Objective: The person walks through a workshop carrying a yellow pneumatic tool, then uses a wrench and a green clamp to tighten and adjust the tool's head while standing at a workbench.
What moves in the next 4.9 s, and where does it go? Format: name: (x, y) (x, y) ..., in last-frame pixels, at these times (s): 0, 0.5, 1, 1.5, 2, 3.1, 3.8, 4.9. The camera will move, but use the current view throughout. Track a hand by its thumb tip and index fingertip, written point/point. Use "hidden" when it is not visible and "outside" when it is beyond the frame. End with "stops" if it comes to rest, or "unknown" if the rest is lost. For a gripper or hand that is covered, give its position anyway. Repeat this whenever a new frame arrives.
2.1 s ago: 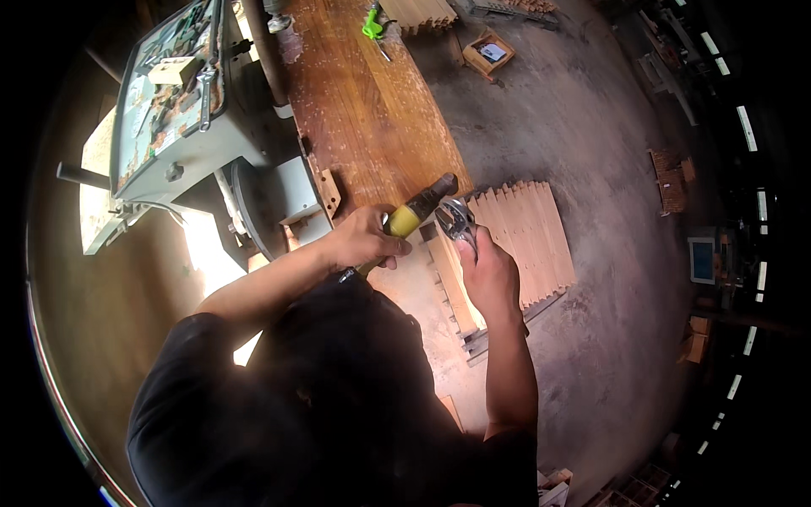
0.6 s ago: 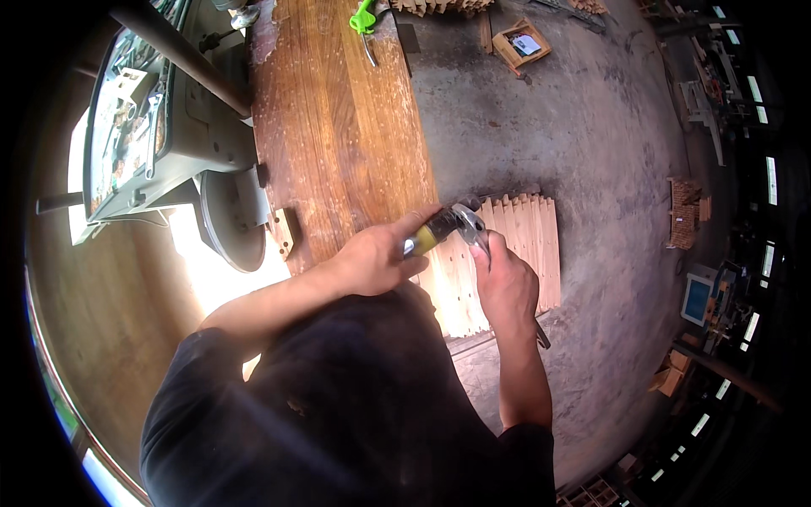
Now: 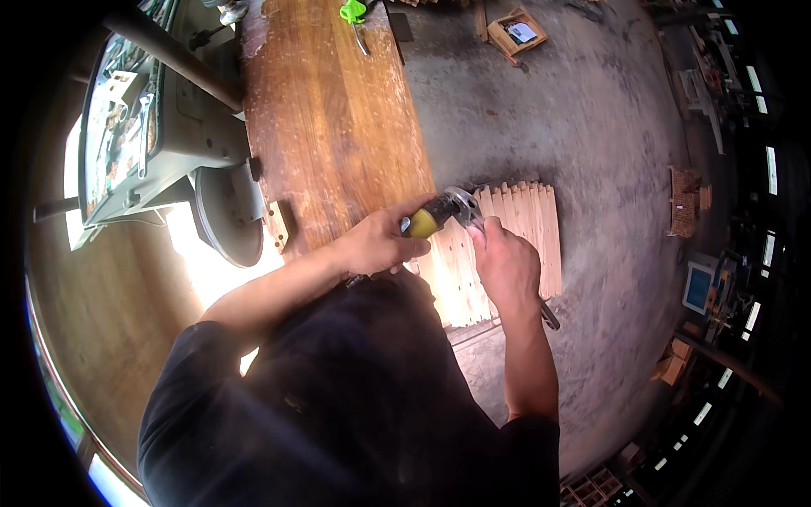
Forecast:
yellow pneumatic angle drill: (419, 224) (423, 223) (424, 225) (424, 221) (420, 216) (422, 206) (413, 211) (415, 207)
large silver adjustable wrench: (499, 253) (508, 258) (503, 256) (493, 252) (483, 252) (461, 245) (451, 236) (441, 237)
left hand: (426, 248)/(437, 202) (431, 246)/(440, 201) (431, 244)/(441, 199) (429, 243)/(432, 200) (423, 238)/(411, 217) (424, 222)/(408, 197) (421, 227)/(400, 205) (425, 220)/(398, 194)
right hand: (473, 232)/(489, 237) (474, 232)/(492, 234) (465, 231)/(488, 238) (462, 228)/(481, 236) (457, 223)/(472, 230) (447, 223)/(458, 235) (434, 230)/(448, 229) (438, 245)/(443, 222)

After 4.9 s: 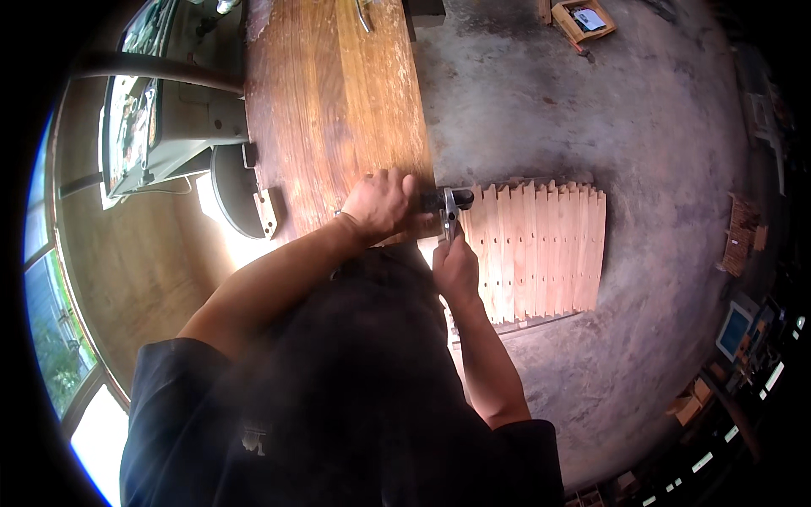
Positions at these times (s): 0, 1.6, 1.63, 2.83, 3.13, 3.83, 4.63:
yellow pneumatic angle drill: (418, 203) (439, 203) (438, 203) (436, 206) (423, 201) (393, 245) (435, 205)
large silver adjustable wrench: (450, 237) (449, 241) (448, 240) (444, 240) (447, 237) (447, 278) (493, 251)
left hand: (427, 218)/(401, 187) (427, 216)/(408, 187) (426, 215)/(407, 186) (409, 213)/(414, 201) (401, 225)/(399, 205) (388, 271)/(398, 252) (424, 238)/(439, 216)
right hand: (444, 246)/(455, 221) (436, 254)/(447, 235) (437, 252)/(447, 234) (435, 248)/(439, 244) (439, 246)/(442, 238) (443, 286)/(449, 278) (481, 250)/(485, 251)

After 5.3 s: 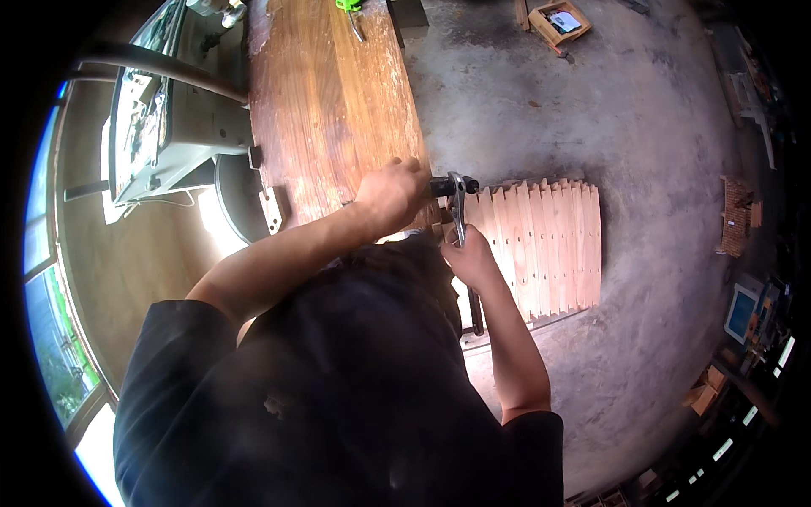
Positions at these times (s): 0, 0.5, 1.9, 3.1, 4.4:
yellow pneumatic angle drill: (431, 189) (409, 188) (402, 186) (415, 176) (405, 176)
large silver adjustable wrench: (463, 246) (454, 235) (454, 244) (460, 229) (470, 224)
left hand: (425, 205)/(422, 180) (418, 212)/(393, 190) (404, 219)/(385, 200) (423, 190)/(401, 165) (395, 202)/(385, 166)
right hand: (448, 246)/(454, 243) (442, 236)/(451, 235) (449, 251)/(453, 243) (455, 236)/(461, 237) (466, 236)/(467, 220)

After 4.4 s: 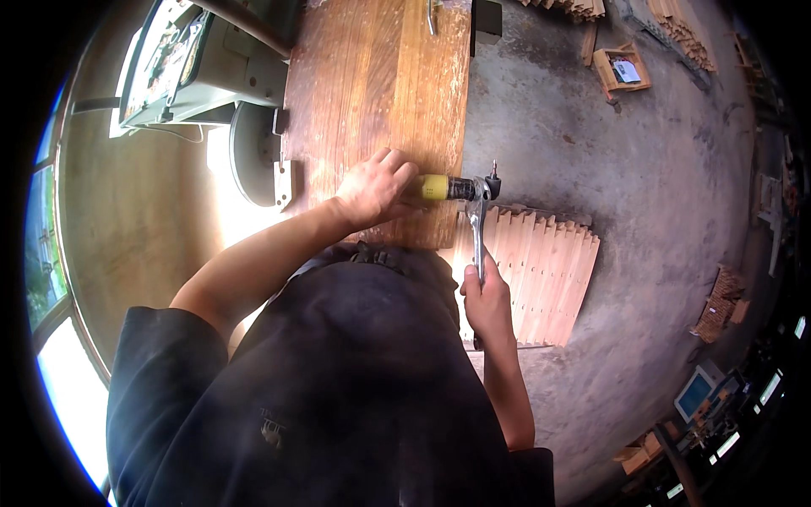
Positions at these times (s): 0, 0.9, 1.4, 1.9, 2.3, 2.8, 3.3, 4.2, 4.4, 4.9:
yellow pneumatic angle drill: (431, 188) (452, 182) (449, 184) (433, 171) (434, 165) (439, 161) (442, 154) (433, 148) (404, 154) (276, 197)
large silver adjustable wrench: (479, 256) (489, 249) (470, 239) (477, 239) (484, 245) (500, 240) (503, 232) (516, 213) (552, 214) (446, 143)
left hand: (413, 211)/(414, 172) (448, 199)/(447, 169) (448, 201)/(428, 168) (414, 190)/(407, 159) (432, 183)/(409, 150) (439, 177)/(410, 148) (439, 170)/(412, 144) (435, 171)/(406, 159) (385, 146)/(398, 187) (248, 191)/(303, 228)
right hand: (473, 268)/(477, 250) (476, 256)/(479, 246) (462, 242)/(464, 250) (467, 244)/(470, 254) (472, 252)/(466, 247) (482, 242)/(473, 240) (479, 234)/(474, 233) (495, 224)/(491, 222) (524, 228)/(522, 233) (410, 177)/(425, 166)

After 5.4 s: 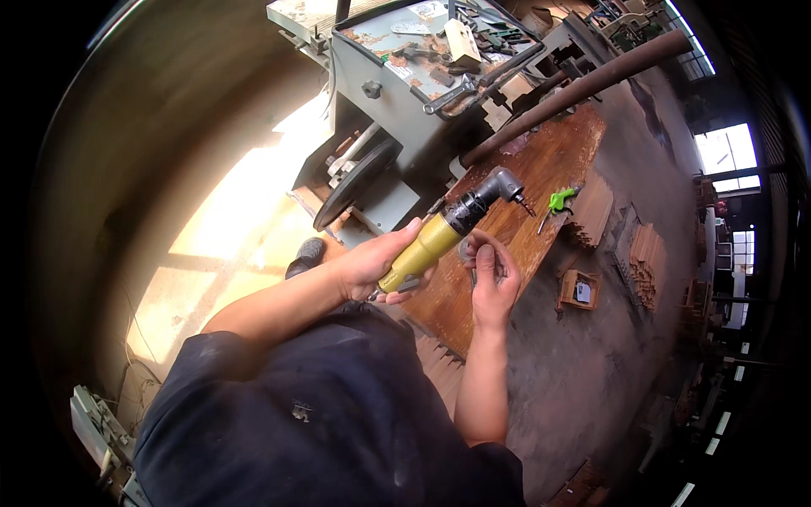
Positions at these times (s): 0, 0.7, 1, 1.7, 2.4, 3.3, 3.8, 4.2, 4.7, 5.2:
yellow pneumatic angle drill: (431, 243) (344, 136) (340, 117) (365, 119) (371, 140) (333, 83) (331, 76) (325, 49) (332, 101) (386, 197)
large silver adjustable wrench: (484, 286) (491, 327) stops
green pipe wrench: hidden (498, 24) (498, 24) (498, 24) (498, 24) (498, 24) (501, 27) outside (364, 82) (430, 228)
left hand: (411, 215)/(426, 277) (347, 164)/(357, 166) (356, 143)/(354, 139) (376, 142)/(379, 146) (384, 172)/(379, 159) (337, 84)/(343, 86) (335, 76)/(342, 79) (324, 50)/(344, 47) (332, 123)/(355, 91) (380, 234)/(417, 189)
right hand: (486, 249)/(476, 238) (377, 97)/(371, 96) (376, 76)/(377, 80) (439, 71)/(432, 75) (430, 90)/(427, 94) (519, 54)/(510, 46) (535, 67)/(528, 52) (505, 2)/outside (366, 131)/(399, 131) (421, 250)/(455, 242)

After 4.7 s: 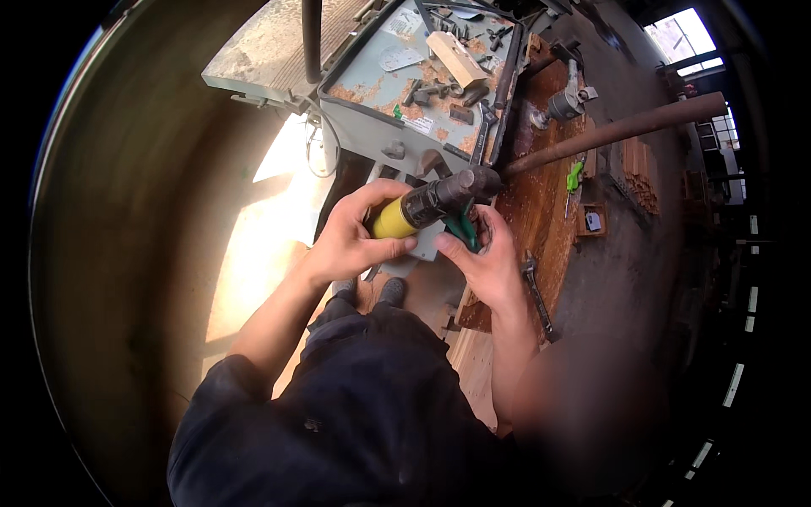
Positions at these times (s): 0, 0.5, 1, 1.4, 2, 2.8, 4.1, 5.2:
yellow pneumatic angle drill: (397, 219) (482, 292) (542, 356) (528, 334) (520, 330) (519, 335) (511, 287) (520, 304)
green pipe wrench: (464, 229) (545, 326) (577, 357) (551, 374) (540, 372) (532, 372) (538, 361) (550, 337)
left hand: (413, 248)/(415, 198) (491, 325)/(506, 276) (539, 378)/(559, 348) (532, 356)/(538, 339) (521, 350)/(532, 338) (522, 355)/(529, 343) (497, 300)/(514, 282) (538, 330)/(536, 329)
right hand: (442, 237)/(461, 215) (518, 318)/(532, 292) (560, 362)/(559, 335) (553, 346)/(530, 348) (542, 361)/(528, 349) (533, 366)/(515, 367) (524, 348)/(519, 350) (524, 345)/(513, 353)

